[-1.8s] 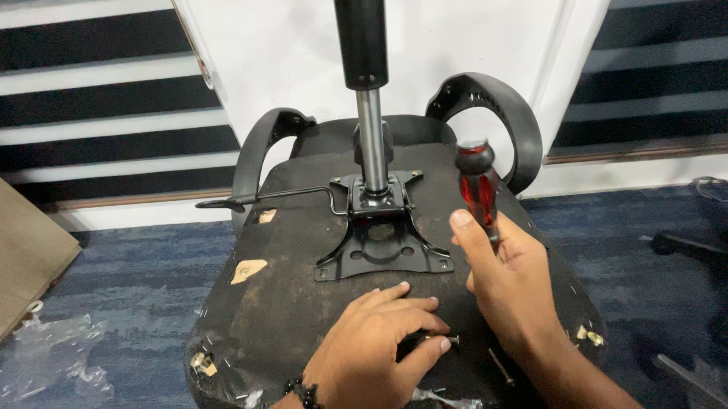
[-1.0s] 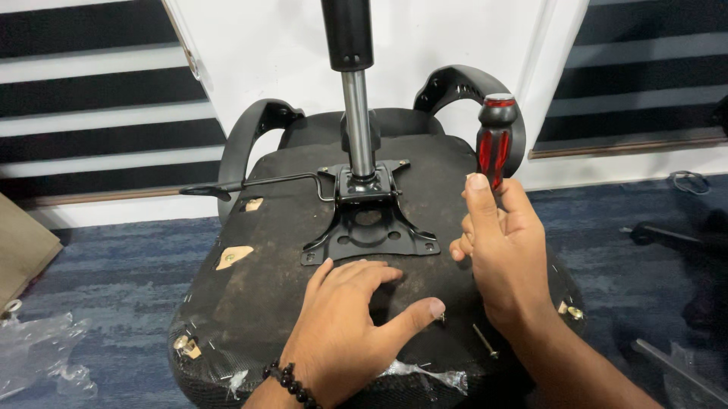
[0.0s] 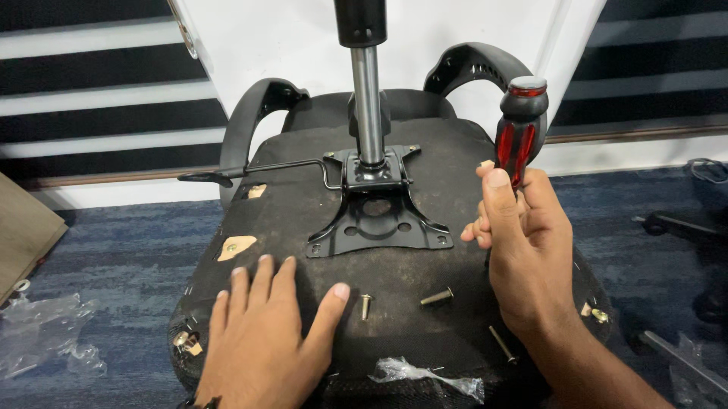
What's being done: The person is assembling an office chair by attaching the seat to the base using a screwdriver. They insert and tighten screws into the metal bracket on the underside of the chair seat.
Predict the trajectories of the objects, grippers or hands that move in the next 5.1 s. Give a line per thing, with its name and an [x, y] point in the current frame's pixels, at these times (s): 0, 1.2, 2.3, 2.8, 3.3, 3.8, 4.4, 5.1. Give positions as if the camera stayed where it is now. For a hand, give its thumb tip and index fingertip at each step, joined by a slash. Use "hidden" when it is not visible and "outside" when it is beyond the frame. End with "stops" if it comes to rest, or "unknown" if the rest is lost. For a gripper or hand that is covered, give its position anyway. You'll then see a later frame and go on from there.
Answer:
red and black screwdriver: [512, 159] [481, 155] [356, 137] [336, 140] [332, 141] [315, 138] [308, 139] [381, 135]
brass-colored screw: [437, 298] [352, 255] [313, 239] [310, 241] [311, 240] [315, 239] [315, 230] [294, 232]
left hand: [337, 291]/[279, 253] [359, 258]/[349, 246] [318, 246]/[312, 240] [317, 247]/[309, 239] [315, 248]/[308, 238] [326, 245]/[318, 231] [321, 245]/[317, 230] [307, 234]/[300, 236]
right hand: [495, 175]/[477, 177] [460, 183]/[457, 183] [332, 161]/[329, 168] [311, 167]/[318, 176] [308, 171]/[321, 181] [300, 171]/[326, 191] [291, 170]/[317, 190] [340, 154]/[340, 155]

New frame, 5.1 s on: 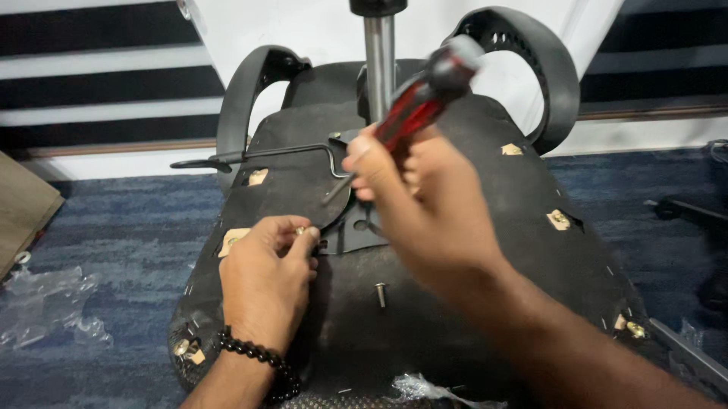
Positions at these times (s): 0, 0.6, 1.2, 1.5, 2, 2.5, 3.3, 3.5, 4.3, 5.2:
red and black screwdriver: [404, 123] [448, 148] [422, 185] [423, 185] [420, 190] [421, 152] [387, 175] [388, 190] [390, 214] [380, 110]
brass-colored screw: [301, 232] [315, 242] [318, 251] [316, 249] [316, 235] [317, 236] [314, 232] [320, 236] [310, 234] [326, 243]
left hand: [314, 227]/[306, 228] [329, 241]/[316, 243] [333, 254]/[314, 250] [332, 252]/[313, 248] [328, 239]/[322, 226] [319, 242]/[314, 233] [320, 238]/[313, 222] [327, 238]/[323, 225] [322, 240]/[314, 233] [333, 252]/[326, 243]
right hand: [356, 145]/[355, 145] [435, 167]/[454, 183] [414, 207]/[442, 230] [415, 207]/[443, 227] [407, 209]/[435, 227] [398, 165]/[422, 185] [377, 194]/[401, 214] [377, 208]/[403, 220] [387, 252]/[412, 228] [372, 110]/[371, 170]

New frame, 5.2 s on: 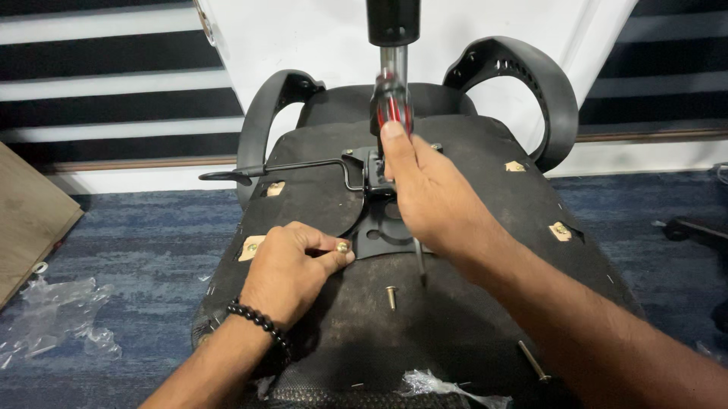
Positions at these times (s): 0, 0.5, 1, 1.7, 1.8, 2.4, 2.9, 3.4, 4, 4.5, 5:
red and black screwdriver: [396, 123] [385, 132] [372, 145] [373, 135] [378, 134] [370, 136] [363, 136] [335, 133] [309, 127] [335, 131] [333, 125]
brass-colored screw: [341, 248] [339, 239] [338, 241] [338, 239] [339, 239] [338, 239] [337, 241] [337, 235] [336, 230] [346, 226] [339, 224]
left hand: [348, 256]/[341, 249] [347, 250]/[336, 244] [348, 249]/[338, 244] [347, 247]/[339, 242] [348, 247]/[338, 242] [348, 247]/[338, 241] [353, 247]/[339, 235] [349, 240]/[345, 223] [349, 237]/[337, 242] [351, 236]/[344, 235] [353, 232]/[345, 230]
right hand: [389, 123]/[386, 177] [353, 134]/[353, 147] [340, 156]/[350, 168] [342, 148]/[351, 157] [342, 148]/[353, 154] [339, 150]/[351, 160] [332, 151]/[346, 164] [309, 157]/[334, 167] [310, 177]/[328, 155] [320, 173]/[326, 148] [318, 170]/[330, 161]

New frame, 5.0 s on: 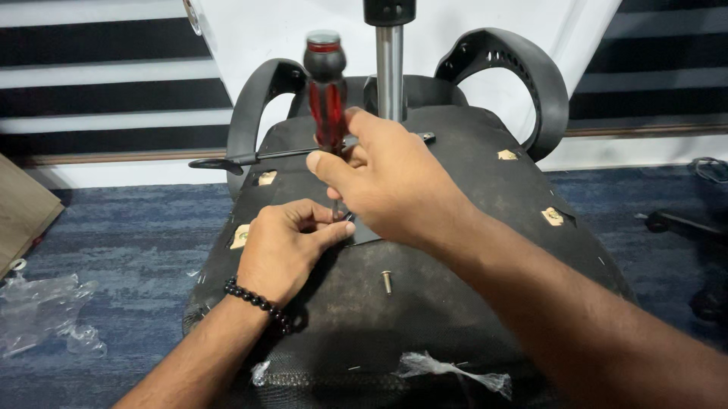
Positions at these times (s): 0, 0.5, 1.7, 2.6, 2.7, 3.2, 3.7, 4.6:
red and black screwdriver: [329, 119] [315, 130] [419, 134] [411, 162] [411, 160] [372, 111] [344, 119] [308, 127]
brass-colored screw: [336, 220] [332, 229] stops
left hand: [349, 228]/[341, 227] [340, 239]/[338, 233] [340, 240]/[334, 227] [339, 241]/[333, 228] [341, 238]/[337, 226] [342, 235]/[336, 223] [342, 239]/[337, 235] [337, 239]/[335, 233]
right hand: [315, 163]/[327, 156] [306, 175]/[315, 157] [414, 162]/[441, 169] [418, 189]/[437, 200] [417, 182]/[435, 185] [344, 145]/[338, 137] [328, 158]/[333, 150] [297, 168]/[313, 153]

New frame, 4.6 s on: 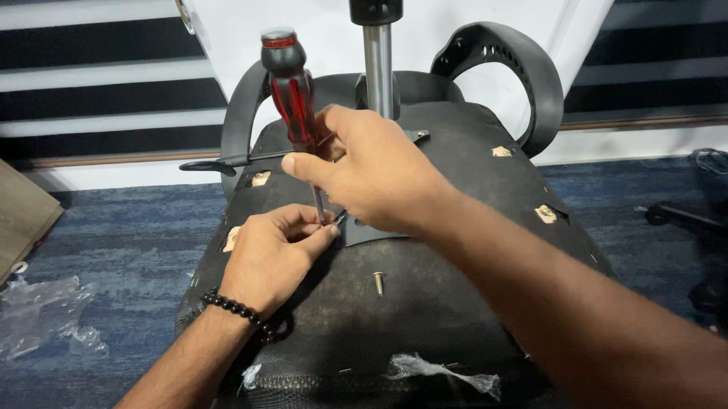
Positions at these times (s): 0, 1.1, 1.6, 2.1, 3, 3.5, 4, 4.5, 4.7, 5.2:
red and black screwdriver: [298, 119] [288, 125] [301, 118] [288, 116] [277, 138] [298, 113] [315, 109] [325, 111] [324, 111] [329, 115]
right hand: [286, 160]/[305, 145] [294, 179]/[303, 154] [313, 179]/[306, 173] [307, 183]/[307, 179] [306, 206]/[297, 197] [306, 194]/[305, 192] [322, 192]/[309, 187] [326, 193]/[314, 188] [323, 194]/[313, 190] [324, 197]/[314, 199]

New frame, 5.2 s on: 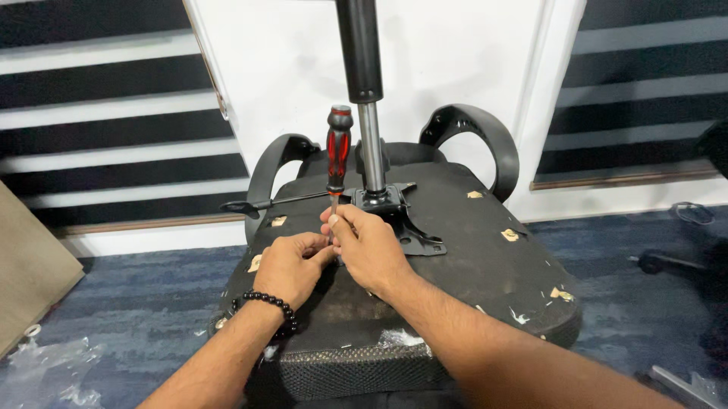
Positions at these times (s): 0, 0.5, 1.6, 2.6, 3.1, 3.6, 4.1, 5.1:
red and black screwdriver: [337, 161] [338, 161] [524, 151] [535, 213] [539, 221] [540, 220] [550, 170] [359, 120]
black office chair seat with base: [415, 261] [415, 261] [415, 261] [377, 269] [379, 272] [373, 272] [369, 278] [369, 278]
left hand: [336, 250]/[330, 245] [333, 247]/[328, 240] [322, 236]/[311, 233] [234, 269]/[254, 293] [230, 274]/[248, 307] [223, 276]/[244, 309] [235, 255]/[225, 281] [353, 273]/[334, 264]
right hand: [332, 218]/[324, 222] [332, 216]/[325, 219] [514, 179]/[537, 193] [521, 223]/[521, 247] [529, 231]/[526, 261] [529, 230]/[530, 265] [553, 193]/[545, 225] [359, 187]/[344, 196]

